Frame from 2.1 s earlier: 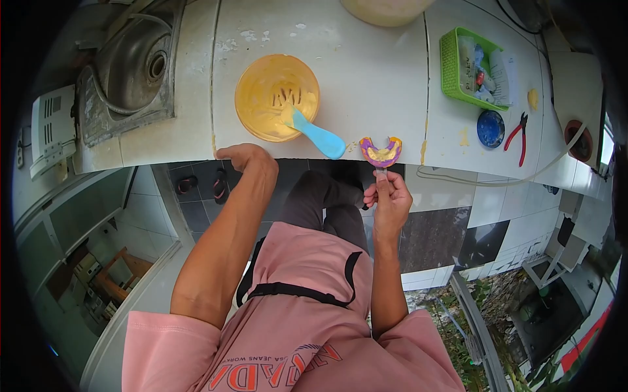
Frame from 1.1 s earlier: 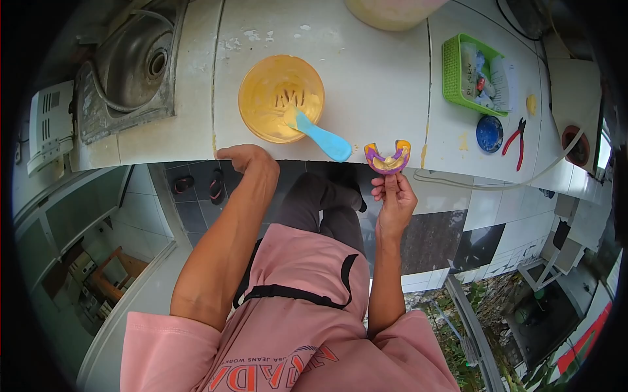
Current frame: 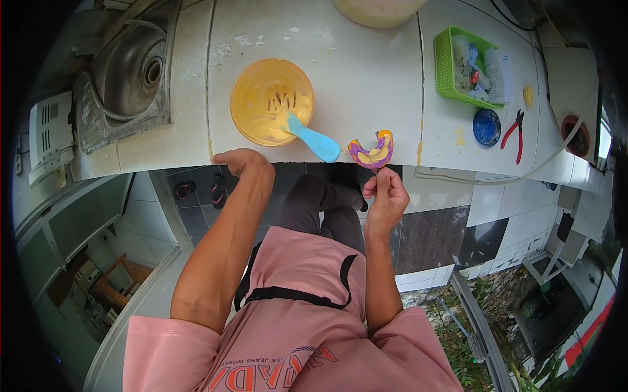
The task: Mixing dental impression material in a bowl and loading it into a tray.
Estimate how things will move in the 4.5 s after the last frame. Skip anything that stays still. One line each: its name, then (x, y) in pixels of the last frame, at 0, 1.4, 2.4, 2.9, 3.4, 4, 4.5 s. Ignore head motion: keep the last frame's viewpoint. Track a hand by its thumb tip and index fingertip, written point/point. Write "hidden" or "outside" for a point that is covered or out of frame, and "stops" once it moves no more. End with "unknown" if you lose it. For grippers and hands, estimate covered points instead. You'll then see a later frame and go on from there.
left hand: (211, 160)/(246, 158) (211, 159)/(244, 158) (210, 158)/(243, 155) (212, 159)/(237, 164) (220, 179)/(240, 174) (282, 179)/(311, 177) (301, 168)/(334, 175)
right hand: (384, 170)/(375, 172) (386, 172)/(376, 172) (373, 170)/(362, 171) (518, 168)/(513, 170) (507, 136)/(522, 137) (532, 139)/(532, 137) (523, 117)/(529, 110)

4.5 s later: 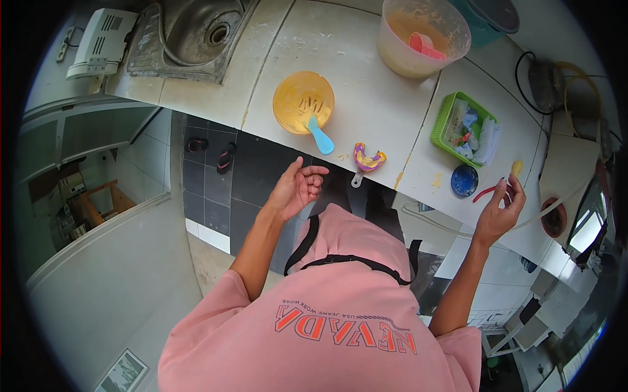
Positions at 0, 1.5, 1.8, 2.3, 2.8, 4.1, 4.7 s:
orange mixing bowl: (303, 103) (295, 110) (281, 104) (289, 120) (267, 126) (297, 143) (284, 144)
light blue spatula: (318, 132) (314, 153) (307, 162) (319, 179) (374, 182) (299, 168) (292, 177)
left hand: (305, 160)/(327, 175) (259, 102)/(301, 100) (254, 98)/(281, 85) (254, 104)/(281, 91) (238, 113)/(262, 101) (274, 132)/(301, 125) (265, 130)/(294, 127)
right hand: (495, 179)/(504, 175) (328, 168)/(327, 154) (324, 194)/(320, 171) (339, 195)/(331, 184) (377, 203)/(383, 188) (305, 186)/(317, 170) (366, 181)/(361, 182)

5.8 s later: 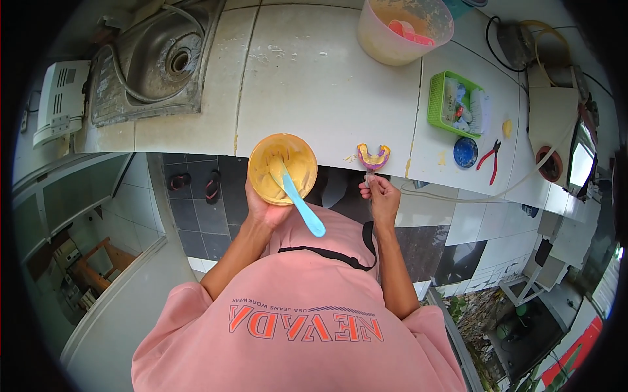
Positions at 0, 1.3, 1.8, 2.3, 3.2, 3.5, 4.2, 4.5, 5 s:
orange mixing bowl: hidden (320, 146) (292, 134) (285, 143) (302, 155) (303, 155) (307, 131) (292, 115) (289, 115)
light blue spatula: hidden (332, 177) (377, 192) (381, 176) (344, 190) (326, 184) (322, 163) (306, 144) (313, 149)
right hand: (372, 175)/(365, 177) (342, 195)/(348, 187) (394, 212)/(392, 191) (399, 195)/(397, 179) (368, 208)/(372, 184) (386, 194)/(378, 192) (377, 181)/(370, 182) (438, 208)/(440, 212) (470, 164)/(496, 160)

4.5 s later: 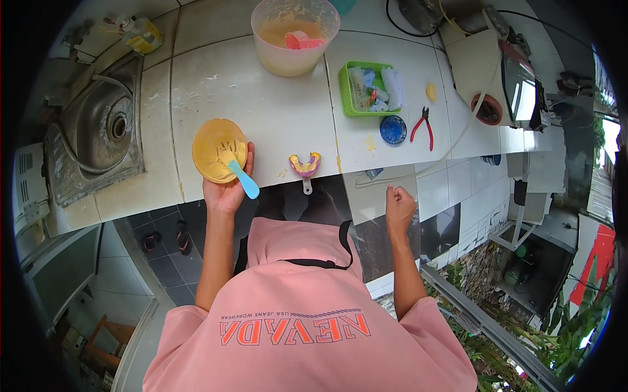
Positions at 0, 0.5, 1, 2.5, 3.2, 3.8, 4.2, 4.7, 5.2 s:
red-handled pliers: (424, 124) (423, 123) (431, 132) (398, 159) (394, 145) (391, 145) (393, 146) stops
left hand: (213, 153)/(233, 140) (375, 162)/(378, 154) (397, 112)/(395, 111) (377, 138)/(377, 136) (377, 142)/(376, 139) (378, 142)/(377, 140) (379, 140)/(379, 139) (381, 141)/(380, 139) (385, 140)/(384, 137)
right hand: (389, 190)/(392, 194) (407, 139)/(432, 126) (425, 142)/(429, 139) (394, 166)/(386, 165) (389, 150)/(393, 162) (387, 149)/(395, 156) stops

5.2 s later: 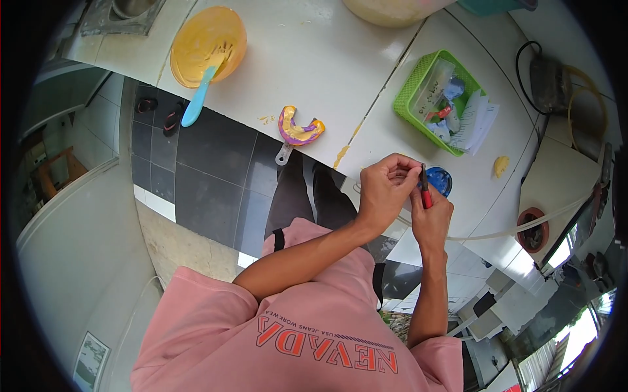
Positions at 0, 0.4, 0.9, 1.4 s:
red-handled pliers: (425, 187) (432, 198) (430, 207) (428, 213)
left hand: (416, 170)/(418, 166) (413, 170)/(415, 166) (415, 185)/(417, 179) (411, 192)/(414, 187)
right hand: (414, 183)/(417, 198) (421, 195)/(428, 197) (419, 205)/(427, 200) (418, 210)/(426, 207)

